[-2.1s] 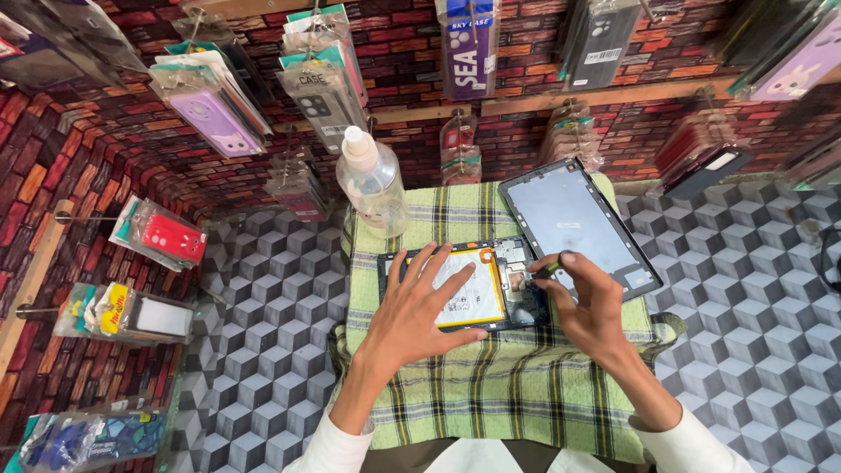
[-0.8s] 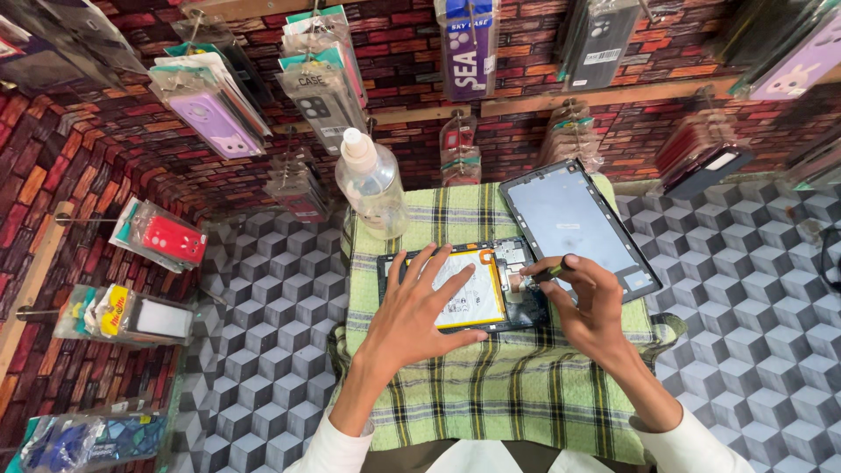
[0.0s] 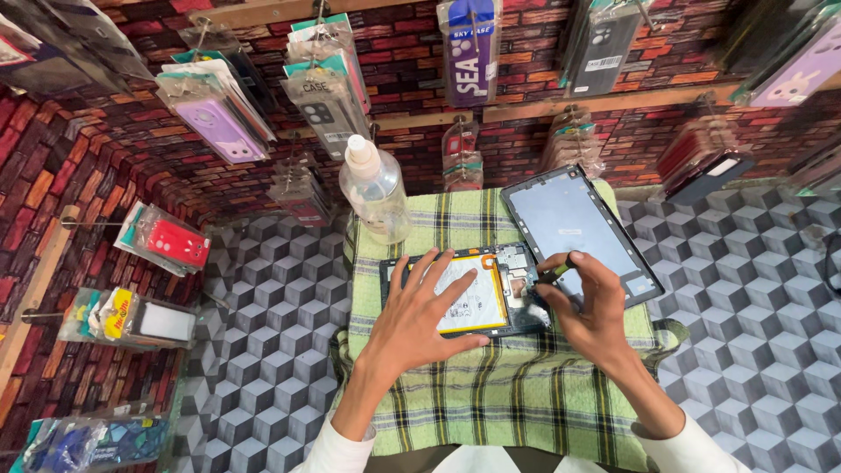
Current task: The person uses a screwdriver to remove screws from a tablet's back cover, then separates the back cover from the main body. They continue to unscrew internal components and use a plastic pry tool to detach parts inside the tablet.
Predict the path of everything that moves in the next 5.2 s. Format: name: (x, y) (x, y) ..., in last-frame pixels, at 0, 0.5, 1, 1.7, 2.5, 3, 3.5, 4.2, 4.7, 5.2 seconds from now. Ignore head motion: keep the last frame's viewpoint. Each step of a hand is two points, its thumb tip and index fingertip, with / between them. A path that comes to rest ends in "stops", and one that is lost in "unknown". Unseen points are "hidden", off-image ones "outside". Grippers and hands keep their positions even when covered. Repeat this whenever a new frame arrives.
small green and black screwdriver: (557, 272) (553, 274) (552, 277) (555, 274) (557, 275) (599, 257) (602, 254) (612, 256) (614, 259) (617, 260)
left hand: (485, 346)/(471, 272) (485, 347)/(472, 274) (484, 348)/(471, 274) (484, 348)/(471, 274) (483, 348)/(470, 275) (485, 346)/(471, 275) (483, 349)/(475, 284) (567, 291)/(562, 262) (569, 273)/(564, 260) (562, 272)/(564, 265)
right hand: (543, 290)/(573, 254) (539, 293)/(568, 259) (536, 294)/(565, 261) (542, 289)/(568, 254) (546, 288)/(574, 261) (581, 269)/(627, 242) (586, 265)/(631, 237) (596, 265)/(645, 244) (598, 267)/(650, 249) (599, 268)/(655, 249)

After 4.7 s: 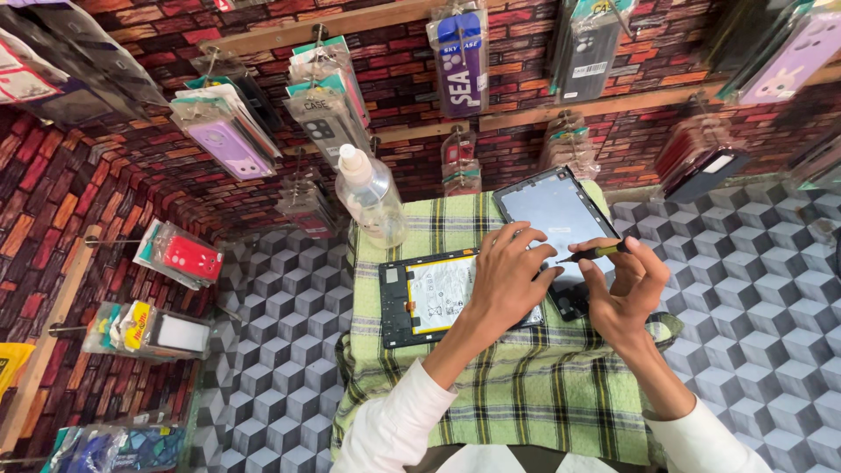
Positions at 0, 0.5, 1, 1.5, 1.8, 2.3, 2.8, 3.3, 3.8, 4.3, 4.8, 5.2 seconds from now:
small green and black screwdriver: (595, 252) (598, 253) (599, 252) (583, 260) (562, 258) (546, 258) (544, 257) (541, 258) (536, 257) (537, 256) (531, 263) (530, 263)
left hand: (556, 269)/(551, 257) (550, 269)/(551, 262) (502, 281)/(493, 255) (486, 342)/(455, 247) (483, 349)/(446, 251) (485, 348)/(450, 251) stops
right hand: (582, 261)/(626, 240) (583, 262)/(630, 240) (583, 261)/(630, 240) (570, 267)/(608, 248) (549, 267)/(585, 242) (540, 265)/(564, 242) (539, 265)/(561, 241) (536, 267)/(557, 244) (529, 267)/(546, 242) (531, 268)/(549, 240) (531, 274)/(539, 245) (526, 271)/(539, 248)

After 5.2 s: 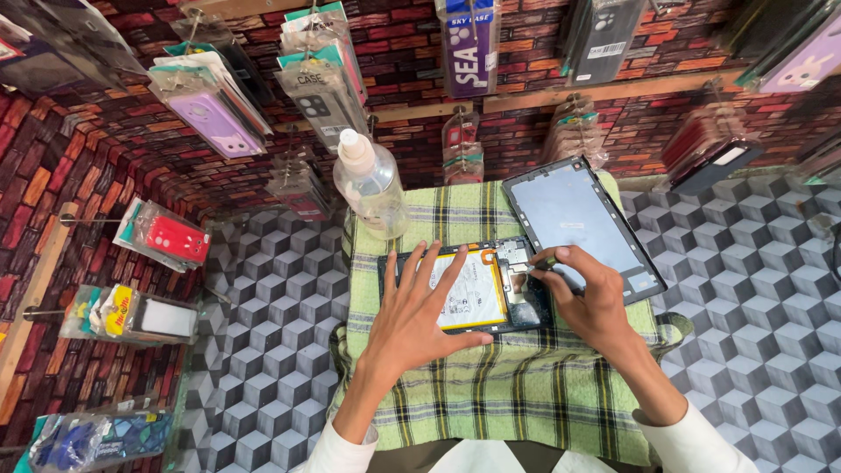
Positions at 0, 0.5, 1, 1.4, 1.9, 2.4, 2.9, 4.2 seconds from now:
small green and black screwdriver: (545, 263) (547, 262) (546, 263) (541, 249) (538, 248) (540, 255) (547, 246) (541, 248)
right hand: (539, 270)/(559, 248) (543, 271)/(557, 242) (533, 278)/(555, 244) (526, 265)/(550, 228) (531, 267)/(541, 229) (525, 269)/(549, 237) (530, 262)/(559, 226) (532, 268)/(548, 226)

